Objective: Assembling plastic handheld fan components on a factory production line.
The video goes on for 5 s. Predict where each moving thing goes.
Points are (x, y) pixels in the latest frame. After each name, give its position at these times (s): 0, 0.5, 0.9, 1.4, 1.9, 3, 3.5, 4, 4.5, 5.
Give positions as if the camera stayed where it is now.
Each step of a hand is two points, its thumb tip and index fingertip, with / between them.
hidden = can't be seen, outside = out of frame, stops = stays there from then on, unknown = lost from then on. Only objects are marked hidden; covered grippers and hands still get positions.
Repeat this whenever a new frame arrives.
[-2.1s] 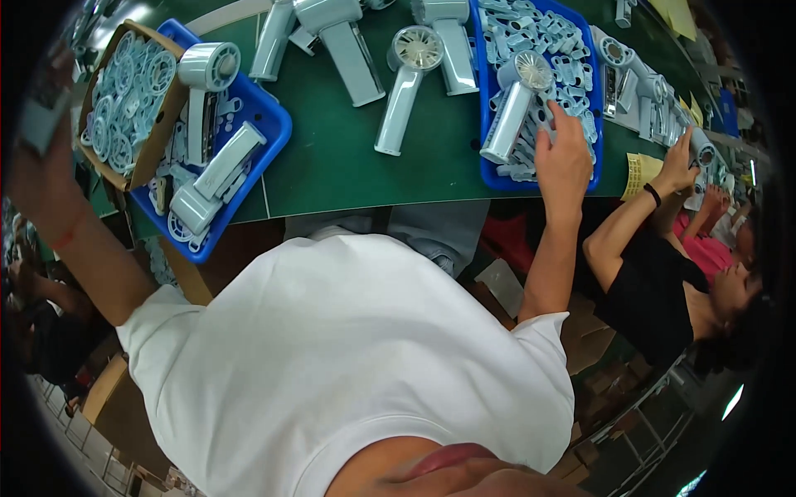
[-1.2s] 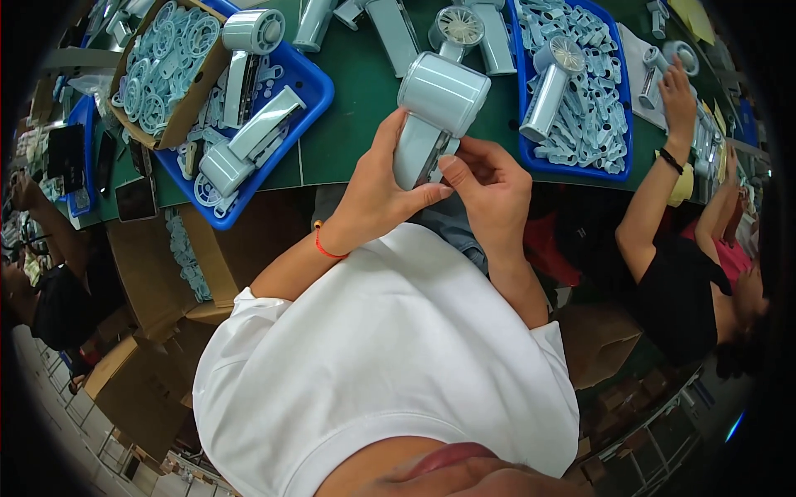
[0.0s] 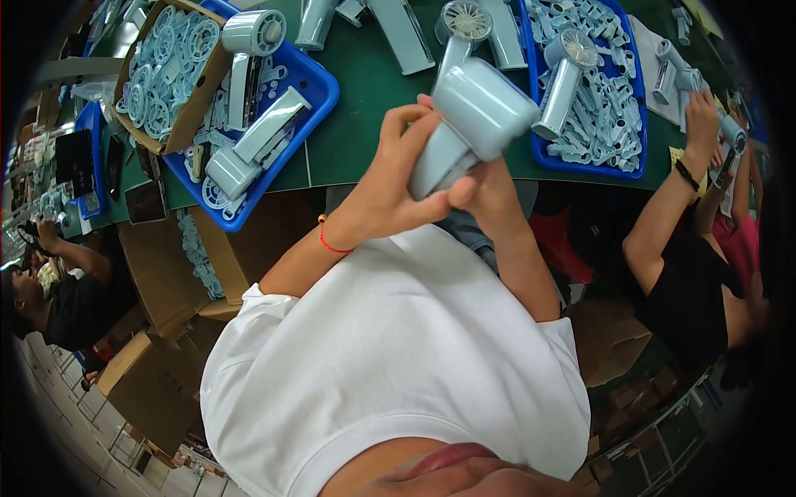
light blue handheld fan: (466, 124) (406, 160) (399, 150) (405, 151) (408, 153) (359, 108) outside hidden hidden hidden
light blue handheld fan: hidden hidden hidden hidden hidden hidden hidden outside (362, 104) (390, 122)
small light blue handle cover: (458, 170) hidden hidden hidden hidden (367, 148) hidden hidden hidden hidden
small light blue handle cover: hidden hidden hidden hidden hidden hidden hidden hidden (472, 161) (496, 159)
left hand: (443, 191)/(440, 109) (432, 260)/(447, 265) (403, 187)/(412, 140) (414, 177)/(421, 134) (416, 169)/(420, 137) (423, 163)/(399, 109) outside outside (355, 129)/(391, 103) (427, 183)/(409, 115)
right hand: (449, 165)/(444, 105) (402, 173)/(404, 138) (436, 179)/(427, 135) (429, 174)/(433, 137) (434, 173)/(434, 138) (393, 203)/(408, 133) (515, 206)/(510, 203) (576, 124)/(585, 114) (469, 164)/(468, 151) (485, 169)/(495, 138)

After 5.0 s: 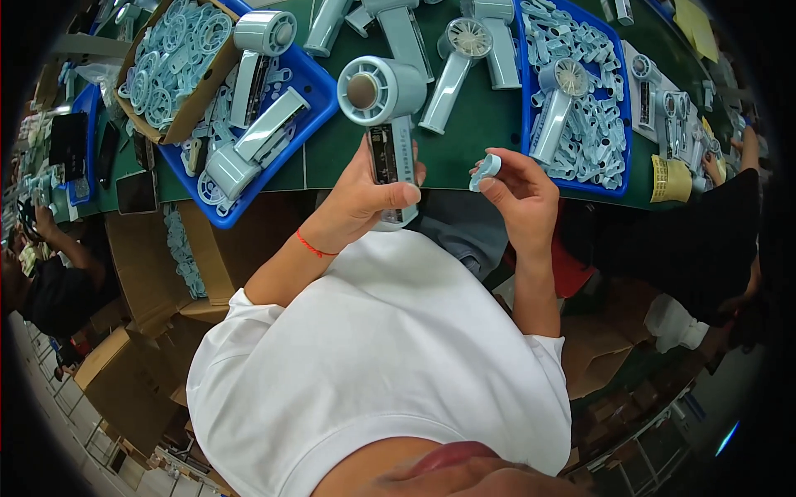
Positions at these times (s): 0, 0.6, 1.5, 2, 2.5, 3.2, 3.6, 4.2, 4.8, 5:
light blue handheld fan: (387, 130) (448, 141) (445, 148) (452, 150) (438, 188) (401, 157) (400, 157) (402, 157) (424, 117) (456, 67)
small light blue handle cover: (485, 171) (450, 179) (445, 180) (449, 181) hidden hidden hidden hidden (440, 143) (451, 96)
left hand: (420, 190)/(405, 125) (457, 225)/(425, 125) (439, 206)/(421, 134) (443, 208)/(434, 139) (416, 256)/(435, 260) (403, 174)/(411, 143) (403, 178)/(412, 144) (404, 178)/(411, 145) (430, 188)/(397, 119) (460, 115)/(432, 63)
right hand: (473, 181)/(485, 152) (446, 185)/(454, 166) (447, 172)/(455, 170) (444, 189)/(438, 153) (400, 171)/(410, 139) (419, 181)/(427, 146) (417, 175)/(428, 144) (416, 180)/(429, 142) (450, 179)/(423, 147) (523, 176)/(532, 131)

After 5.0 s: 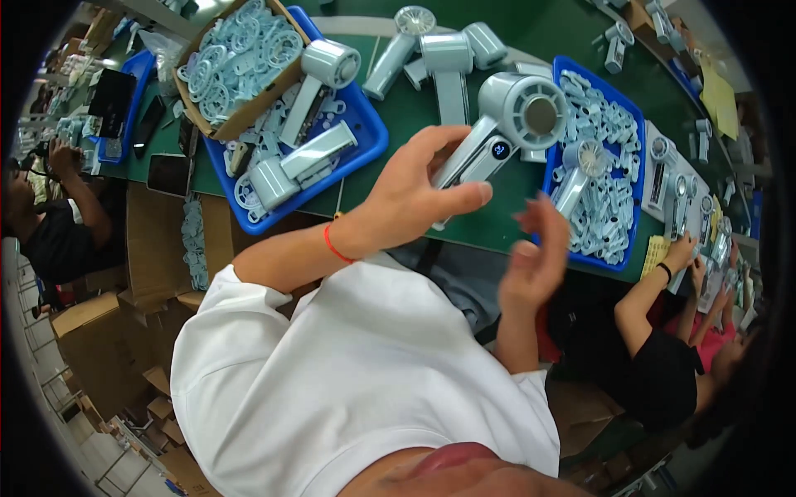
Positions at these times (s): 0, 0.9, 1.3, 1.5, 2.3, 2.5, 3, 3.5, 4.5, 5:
light blue handheld fan: hidden hidden (340, 115) (450, 187) (463, 184) (464, 184) (460, 185) (455, 184) (418, 197) (428, 200)
small light blue handle cover: hidden (610, 199) (515, 228) (486, 231) (467, 222) (468, 221) (462, 218) (457, 215) hidden hidden
left hand: (491, 183)/(473, 127) outside (403, 185)/(396, 98) (452, 248)/(438, 179) (460, 255)/(445, 164) (460, 253)/(446, 166) (457, 243)/(449, 171) (455, 239)/(448, 183) (415, 231)/(439, 200) (428, 226)/(447, 197)
right hand: (534, 245)/(549, 205) (604, 208)/(618, 189) (519, 229)/(520, 197) (484, 236)/(492, 210) (468, 222)/(479, 207) (468, 222)/(479, 209) (470, 216)/(476, 211) (459, 209)/(465, 201) (441, 234)/(453, 197) (446, 232)/(457, 201)

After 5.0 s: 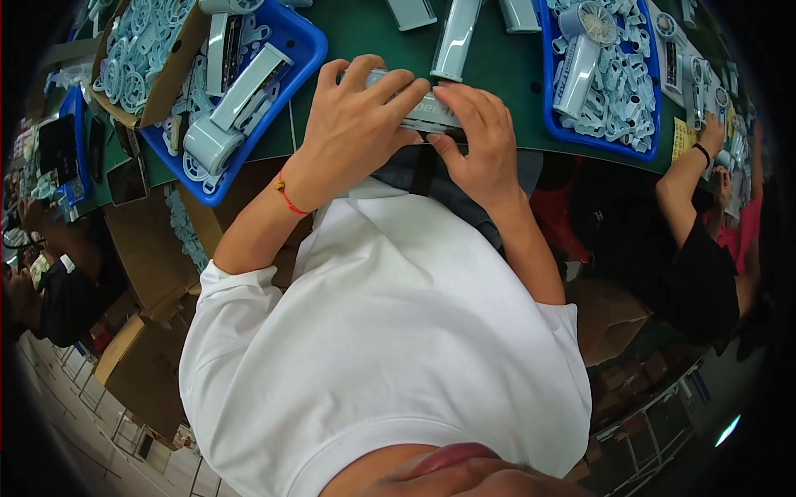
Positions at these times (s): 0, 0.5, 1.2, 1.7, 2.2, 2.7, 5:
light blue handheld fan: (408, 103) (411, 102) hidden outside hidden hidden hidden
light blue handheld fan: hidden hidden hidden outside outside (389, 72) (475, 168)
small light blue handle cover: hidden hidden hidden (637, 107) (487, 125) (487, 107) hidden
left hand: (412, 132)/(425, 90) (412, 124)/(370, 68) outside outside unknown
right hand: (436, 134)/(440, 93) (434, 134)/(448, 91) (610, 96)/(620, 76) (629, 100)/(638, 93) (486, 129)/(483, 115) (491, 120)/(492, 97) (440, 125)/(431, 111)

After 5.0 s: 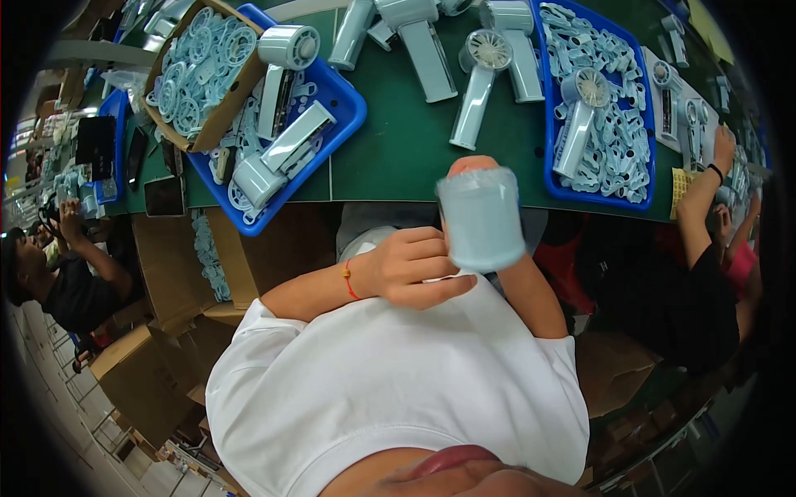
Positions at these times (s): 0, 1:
light blue handheld fan: (480, 217) (433, 167)
left hand: (457, 264)/(469, 267) (429, 190)/(438, 151)
right hand: (451, 180)/(444, 167) (446, 189)/(460, 155)

